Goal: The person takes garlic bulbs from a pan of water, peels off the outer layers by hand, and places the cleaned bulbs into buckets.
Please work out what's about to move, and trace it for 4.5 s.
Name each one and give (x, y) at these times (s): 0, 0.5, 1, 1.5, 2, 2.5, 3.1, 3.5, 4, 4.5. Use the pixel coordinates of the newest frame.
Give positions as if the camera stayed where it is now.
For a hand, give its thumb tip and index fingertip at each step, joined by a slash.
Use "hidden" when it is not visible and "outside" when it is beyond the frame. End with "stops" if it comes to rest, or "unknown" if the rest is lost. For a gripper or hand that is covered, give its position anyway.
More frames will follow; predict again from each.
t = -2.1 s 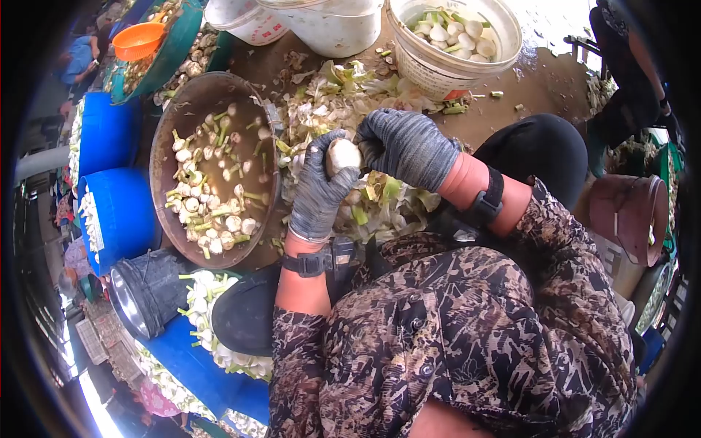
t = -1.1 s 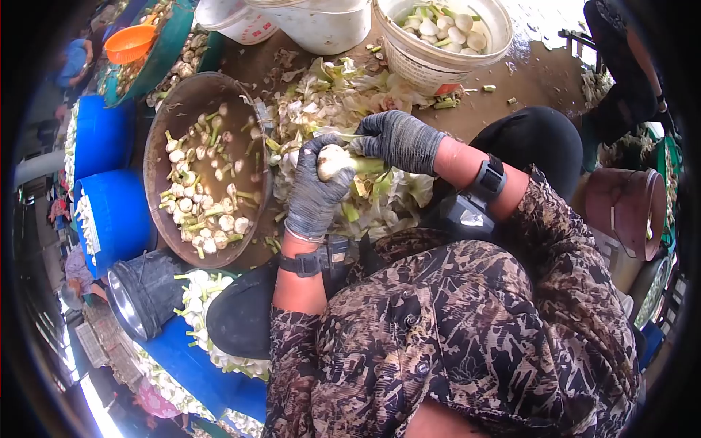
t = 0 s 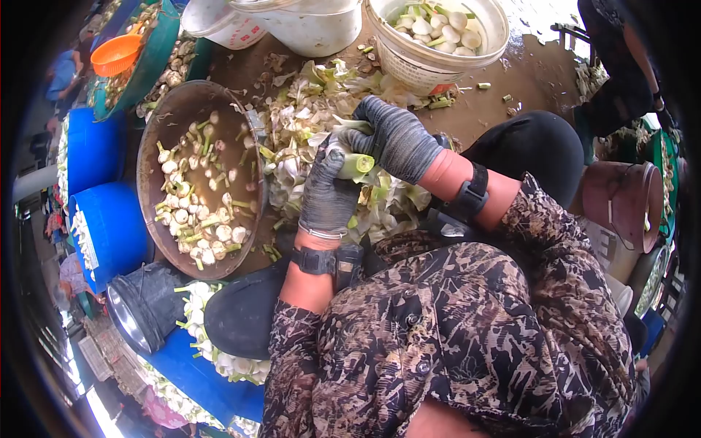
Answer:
white garlic bulb with green stem: (345, 157) (307, 169) (318, 160) (315, 147) (291, 152) outside hidden hidden hidden hidden
white garlic bulb with green stem: hidden hidden hidden hidden hidden hidden (238, 139) (269, 124) (306, 147) (330, 145)
left hand: (332, 149)/(349, 129) (288, 172)/(300, 136) (255, 164)/(282, 151) (271, 155)/(272, 152) (267, 139)/(285, 131) (206, 135)/(214, 133) (236, 139)/(238, 129) (277, 135)/(263, 106) (321, 160)/(294, 129) (337, 158)/(314, 130)
right hand: (348, 133)/(360, 117) (370, 127)/(370, 91) (332, 153)/(328, 145) (338, 146)/(333, 130) (345, 154)/(345, 122) (383, 15)/outside (302, 106)/(308, 98) (295, 110)/(296, 101) (329, 127)/(332, 119) (356, 113)/(361, 109)

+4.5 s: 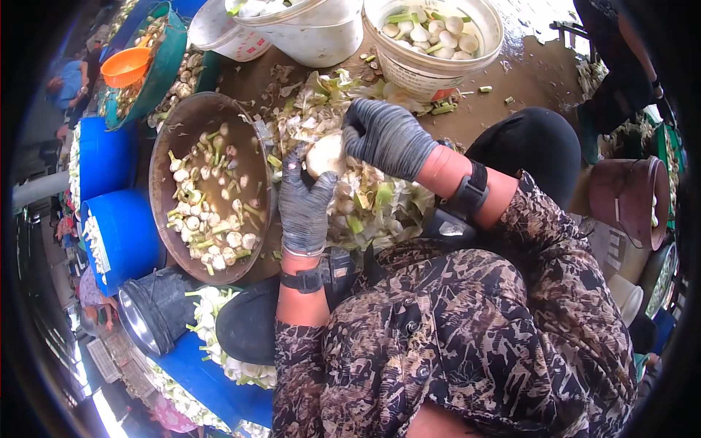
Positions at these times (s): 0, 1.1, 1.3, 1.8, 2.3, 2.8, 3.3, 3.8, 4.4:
white garlic bulb with green stem: (328, 157) (304, 178) (315, 181) (337, 184) (334, 182) (324, 162) (284, 140) hidden hidden
left hand: (335, 169)/(313, 142) (302, 177)/(312, 159) (319, 183)/(320, 167) (348, 193)/(324, 155) (347, 197)/(313, 145) (335, 180)/(323, 155) (278, 131)/(282, 119) outside (234, 147)/(234, 144)
right hand: (352, 125)/(357, 121) (323, 169)/(324, 158) (328, 166)/(331, 157) (336, 155)/(342, 152) (331, 154)/(339, 150) (335, 148)/(341, 148) (354, 151)/(361, 145) (341, 181)/(347, 168) (333, 179)/(335, 164)

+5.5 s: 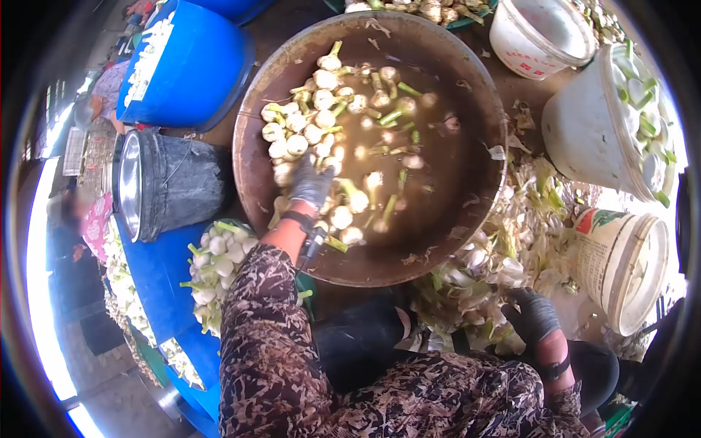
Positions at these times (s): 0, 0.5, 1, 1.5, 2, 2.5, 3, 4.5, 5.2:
white garlic bulb with green stem: hidden hidden hidden hidden hidden (475, 182) (544, 319) (537, 342) (536, 308)
left hand: (335, 164)/(311, 148) (288, 121)/(274, 124) (394, 137)/(383, 120) (339, 174)/(326, 180) (446, 148)/(449, 137) (458, 176)/(460, 163) (540, 322)/(539, 288) (536, 364)/(558, 325) (544, 286)/(548, 296)
right hand: (506, 307)/(511, 293) (508, 296)/(510, 288) (508, 293)/(510, 286) (506, 292)/(508, 285) (510, 308)/(514, 296) (533, 308)/(556, 264) (534, 331)/(569, 306) (555, 332)/(559, 324) (534, 349)/(531, 343)

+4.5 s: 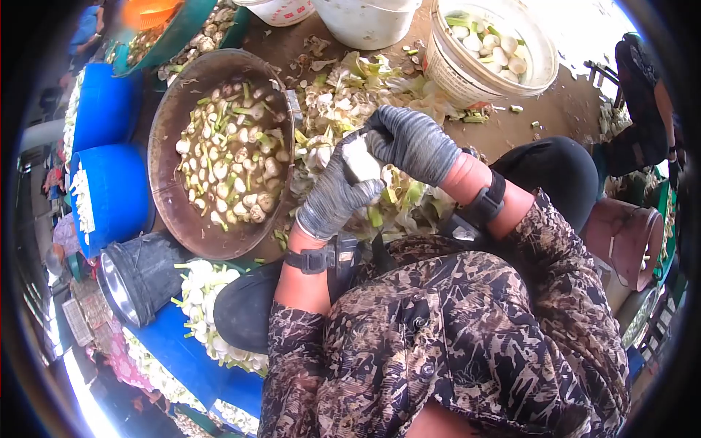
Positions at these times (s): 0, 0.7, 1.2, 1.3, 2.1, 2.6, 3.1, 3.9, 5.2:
white garlic bulb with green stem: (361, 160) (358, 142) (485, 26) hidden hidden hidden hidden hidden hidden
large white garlic bulb with green stem: hidden hidden hidden hidden (311, 119) (340, 127) (361, 127) (348, 131) (353, 142)
left hand: (382, 177)/(369, 130) (328, 120)/(365, 125) (426, 20)/(432, 31) (326, 43)/(329, 45) (270, 105)/(288, 113) (338, 142)/(325, 124) (368, 144)/(345, 120) (354, 142)/(338, 123) (368, 146)/(345, 125)
right hand: (375, 138)/(374, 130) (399, 174)/(399, 173) (396, 171)/(393, 160) (393, 160)/(392, 148) (327, 146)/(323, 83) (364, 149)/(363, 98) (387, 114)/(392, 112) (378, 122)/(384, 121) (380, 124)/(388, 120)

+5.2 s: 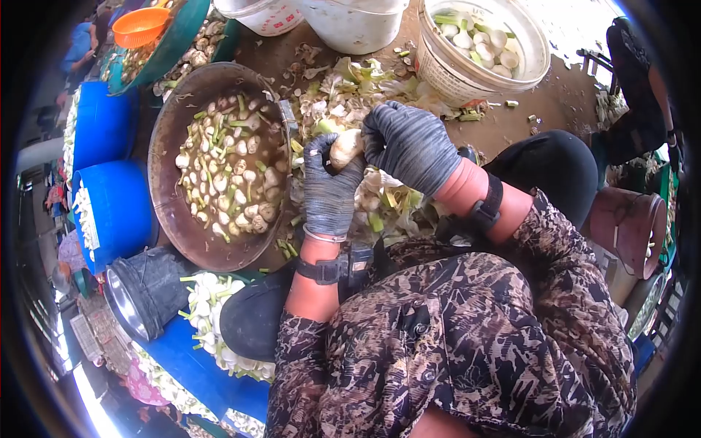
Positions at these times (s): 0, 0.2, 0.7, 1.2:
large white garlic bulb with green stem: (347, 149) (340, 150) (343, 167) (358, 172)
left hand: (362, 152)/(338, 132) (343, 161)/(330, 132) (352, 171)/(343, 136) (373, 191)/(357, 140)
right hand: (372, 129)/(380, 125) (404, 91)/(411, 86) (369, 155)/(363, 143) (373, 153)/(372, 142)

